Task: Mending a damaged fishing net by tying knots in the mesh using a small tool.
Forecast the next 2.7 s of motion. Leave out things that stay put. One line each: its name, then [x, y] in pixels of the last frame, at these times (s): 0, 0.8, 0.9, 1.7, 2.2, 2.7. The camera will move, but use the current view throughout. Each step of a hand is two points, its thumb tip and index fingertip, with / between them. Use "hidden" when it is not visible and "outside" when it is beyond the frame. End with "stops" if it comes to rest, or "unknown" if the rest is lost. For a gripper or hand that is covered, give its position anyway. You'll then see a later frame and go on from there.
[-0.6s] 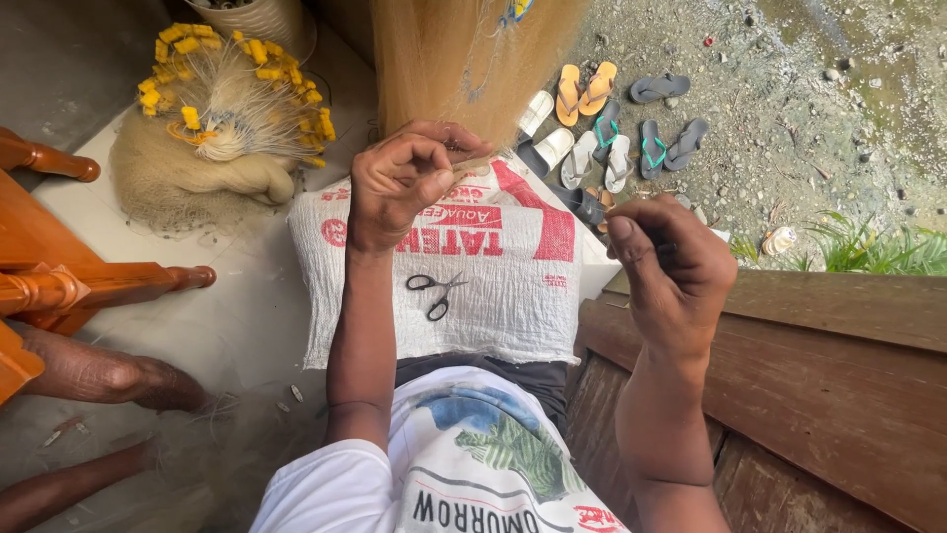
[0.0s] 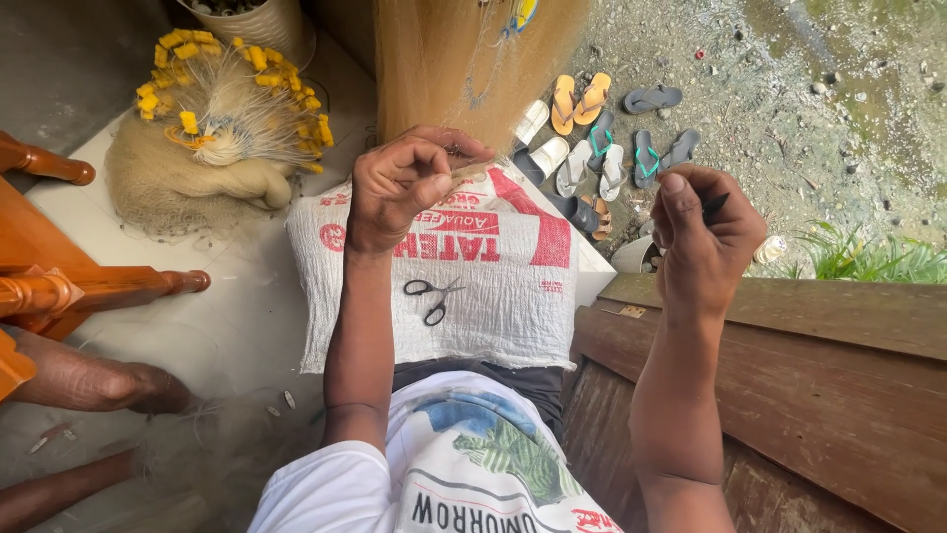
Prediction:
tan fine-mesh fishing net: [471, 74] [466, 80] [465, 81] [464, 95] stops
small dark net-mending tool: [713, 206] [744, 209] [730, 241] [474, 364] [545, 283] [523, 199]
left hand: [453, 182]/[451, 185] [454, 181]/[452, 192] [454, 181]/[452, 193] [430, 187]/[430, 194] [427, 158]/[424, 161] [433, 160]/[426, 163]
right hand: [673, 174]/[663, 178] [698, 189]/[687, 189] [687, 223]/[679, 223] [451, 343]/[441, 350] [517, 267]/[512, 264] [481, 176]/[491, 157]

